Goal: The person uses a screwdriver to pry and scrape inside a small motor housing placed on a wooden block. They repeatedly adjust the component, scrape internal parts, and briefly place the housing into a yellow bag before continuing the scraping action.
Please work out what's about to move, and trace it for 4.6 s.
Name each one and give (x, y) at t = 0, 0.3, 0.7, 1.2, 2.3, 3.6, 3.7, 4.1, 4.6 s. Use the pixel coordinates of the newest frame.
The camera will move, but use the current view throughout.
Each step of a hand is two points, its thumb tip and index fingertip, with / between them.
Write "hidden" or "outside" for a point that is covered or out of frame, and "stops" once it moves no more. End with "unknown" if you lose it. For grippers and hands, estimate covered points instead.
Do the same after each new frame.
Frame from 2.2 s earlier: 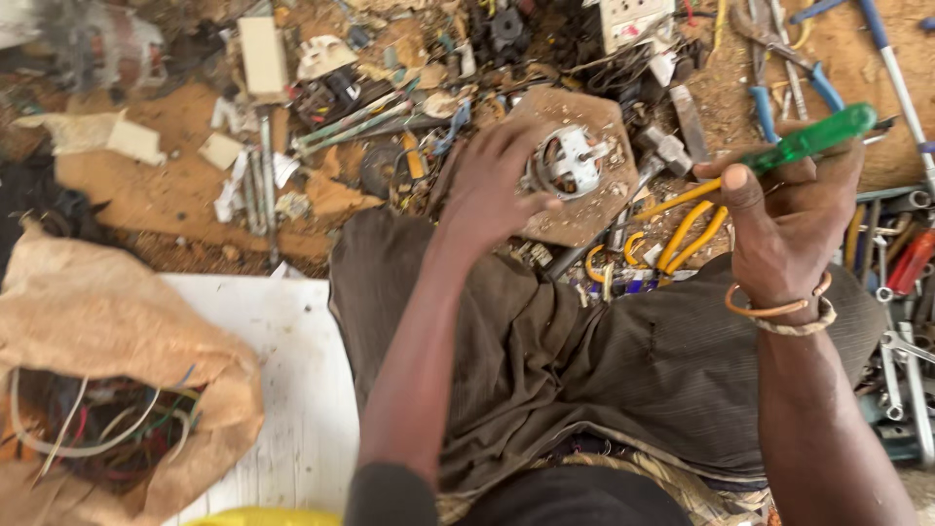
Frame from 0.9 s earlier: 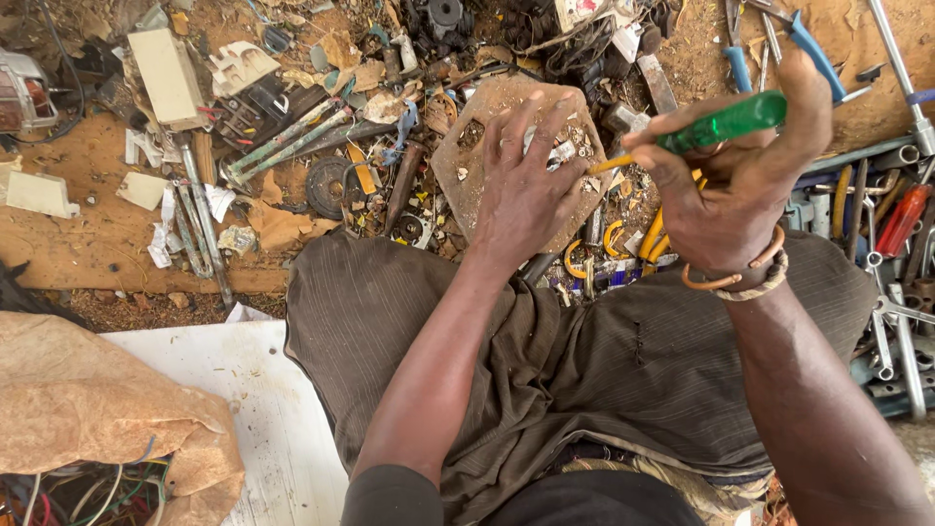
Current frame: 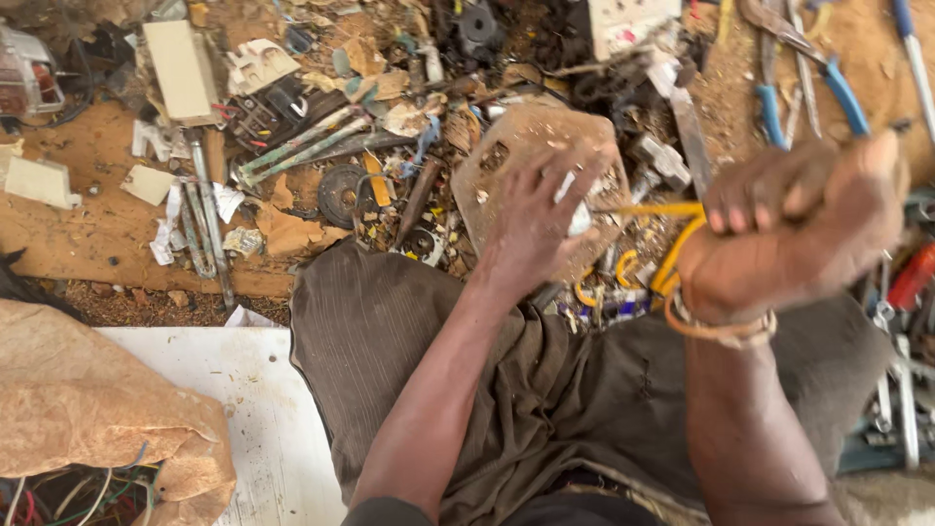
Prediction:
green-handled screwdriver with yellow shaft: (704, 209) (705, 196) (700, 186) (688, 215) (697, 199) (695, 212) (700, 196) (702, 198) (711, 198)
small silver motor housing: (567, 202) (574, 204) (572, 187) (567, 179) (558, 192) (555, 191) stops
left hand: (597, 237)/(606, 162) (600, 235)/(597, 149) (582, 238)/(585, 144) (537, 229)/(550, 127) (649, 213)/(662, 167) (652, 224)/(654, 196) (650, 221)/(650, 197) (649, 212)/(657, 190) (615, 208)/(651, 185)
right hand: (880, 182)/(796, 212) (885, 139)/(785, 177) (858, 120)/(784, 183) (703, 213)/(730, 177) (747, 217)/(713, 208) (734, 231)/(730, 191) (723, 224)/(740, 157) (728, 216)/(735, 153) (741, 202)/(803, 205)

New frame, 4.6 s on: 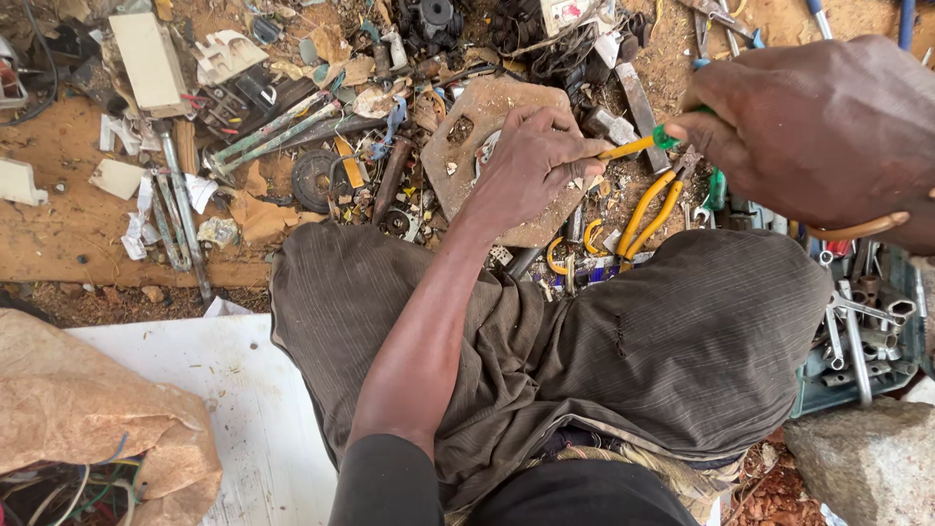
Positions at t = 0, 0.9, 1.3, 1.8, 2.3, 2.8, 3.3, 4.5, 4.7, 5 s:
green-handled screwdriver with yellow shaft: (657, 139) (656, 137) (637, 140) (604, 147) (653, 127) (649, 123) (648, 125) (649, 122) (626, 143) (627, 144)
left hand: (576, 171)/(606, 145) (600, 169)/(608, 149) (601, 173)/(608, 148) (593, 173)/(601, 148) (575, 178)/(596, 151) (593, 173)/(592, 149) (575, 178)/(593, 150) (589, 179)/(590, 160) (591, 187)/(589, 162) (596, 187)/(593, 160)
right hand: (683, 137)/(737, 136) (682, 150)/(681, 131) (680, 145)/(659, 122) (678, 154)/(668, 118) (680, 116)/(700, 94) (680, 122)/(690, 82) (688, 123)/(711, 100) (751, 48)/(702, 106) (777, 44)/(690, 108) (757, 58)/(686, 126)

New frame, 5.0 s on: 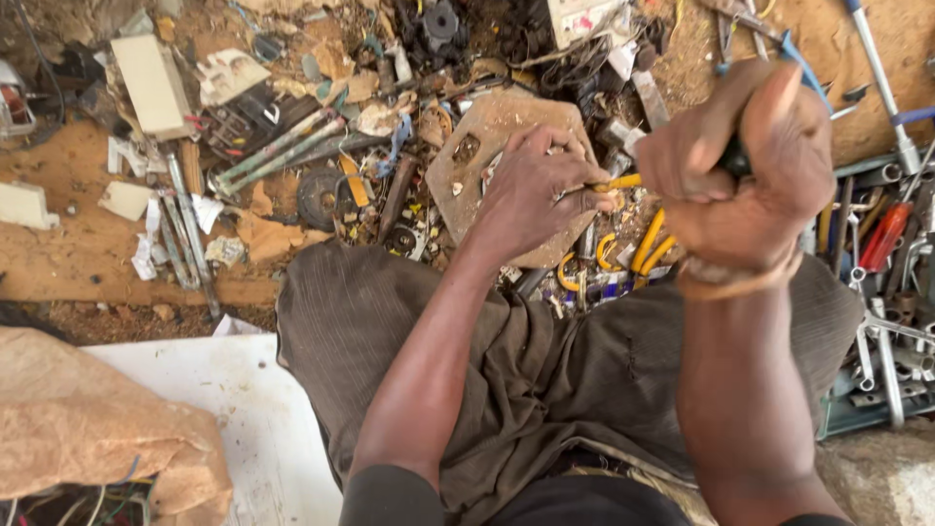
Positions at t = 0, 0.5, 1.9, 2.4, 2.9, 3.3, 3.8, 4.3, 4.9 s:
green-handled screwdriver with yellow shaft: (638, 180) (661, 164) (665, 150) (673, 152) (667, 142) (679, 152) (660, 152) (672, 151) (664, 147)
left hand: (608, 206)/(605, 177) (602, 200)/(605, 176) (612, 193)/(610, 162) (609, 187)/(615, 158) (612, 189)/(616, 160) (598, 184)/(625, 165) (609, 182)/(619, 155) (612, 189)/(615, 159) (610, 193)/(618, 164)
right hand: (784, 94)/(703, 162) (786, 94)/(711, 148) (709, 160)/(736, 135) (687, 160)/(724, 125) (680, 153)/(718, 99) (700, 144)/(792, 148) (702, 168)/(724, 139) (723, 168)/(713, 124) (715, 167)/(692, 120)

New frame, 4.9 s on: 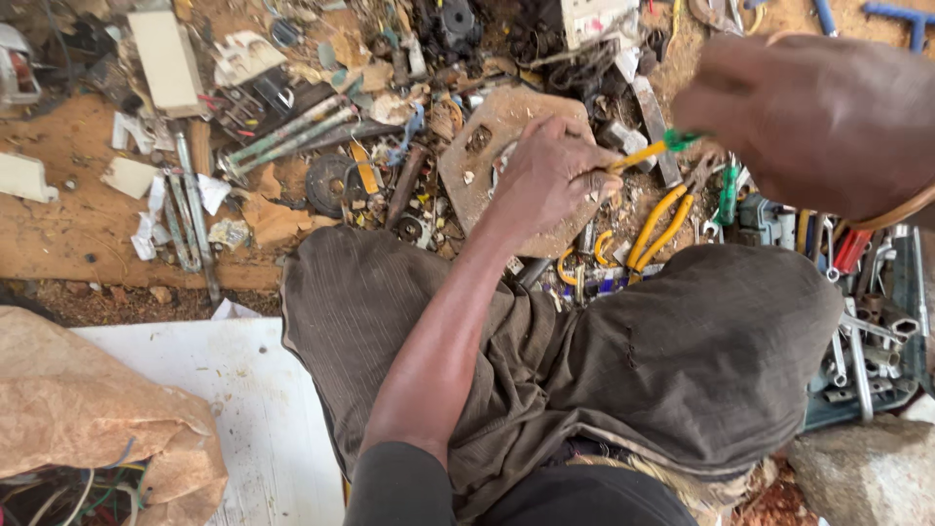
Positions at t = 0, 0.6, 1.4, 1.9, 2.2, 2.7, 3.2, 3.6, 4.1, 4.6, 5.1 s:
green-handled screwdriver with yellow shaft: (666, 145) (677, 163) (703, 148) (705, 153) (694, 164) (690, 160) (661, 163) (658, 161) (695, 151) (688, 147) (703, 147)
left hand: (610, 191)/(617, 165) (619, 192)/(623, 175) (595, 177)/(618, 171) (605, 186)/(621, 173) (605, 188)/(629, 170) (604, 190)/(624, 173) (615, 191)/(626, 177) (608, 193)/(618, 168) (613, 192)/(619, 166) stops
right hand: (714, 163)/(692, 121) (759, 193)/(700, 149) (716, 138)/(772, 158) (716, 173)/(739, 157) (723, 186)/(728, 151) (719, 177)/(734, 156) (720, 170)/(705, 133) (752, 175)/(762, 152) (719, 158)/(770, 136) (701, 153)/(730, 136) (729, 152)/(763, 134)

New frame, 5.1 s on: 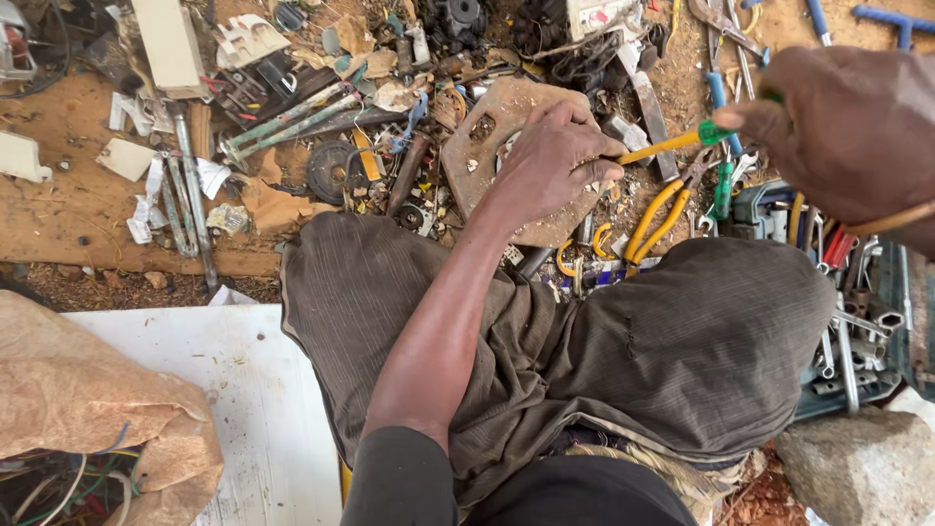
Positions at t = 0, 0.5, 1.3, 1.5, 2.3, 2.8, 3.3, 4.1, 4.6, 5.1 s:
green-handled screwdriver with yellow shaft: (701, 134) (697, 133) (665, 133) (686, 137) (699, 137) (687, 134) (696, 139) (703, 123) (693, 129) (698, 131)
left hand: (617, 182)/(616, 154) (618, 184)/(605, 154) (608, 172)/(602, 148) (609, 182)/(611, 154) (614, 180)/(619, 153) (613, 181)/(608, 153) (617, 183)/(617, 152) (612, 172)/(621, 148) (614, 187)/(596, 166) (619, 179)/(618, 150)
right hand: (726, 139)/(760, 122) (635, 133)/(683, 108) (637, 145)/(637, 125) (640, 139)/(647, 134) (648, 140)/(660, 138) (630, 140)/(655, 138) (649, 139)/(657, 136) (646, 134)/(669, 133) (637, 147)/(647, 129) (644, 140)/(650, 140)

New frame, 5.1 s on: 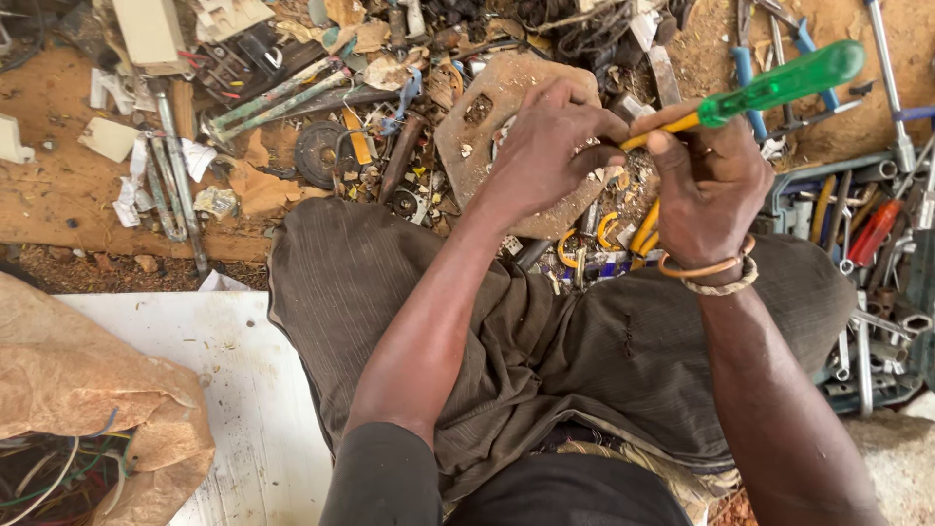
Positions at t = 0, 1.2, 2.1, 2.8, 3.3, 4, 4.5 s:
green-handled screwdriver with yellow shaft: (713, 113) (718, 110) (769, 181) (730, 164) (734, 184) (701, 193) (683, 99)
small silver motor housing: (529, 142) (530, 141) (528, 139) (520, 131) (530, 148) (530, 148) (546, 152)
left hand: (625, 163)/(626, 132) (624, 163)/(625, 141) (579, 158)/(573, 127) (562, 117)/(565, 98) (229, 451)/(232, 454) (494, 197)/(468, 144) (559, 173)/(568, 93)
right hand: (653, 122)/(659, 121) (656, 125)/(664, 112) (700, 186)/(703, 179) (672, 182)/(688, 165) (715, 189)/(701, 184) (686, 191)/(694, 186) (710, 93)/(779, 50)

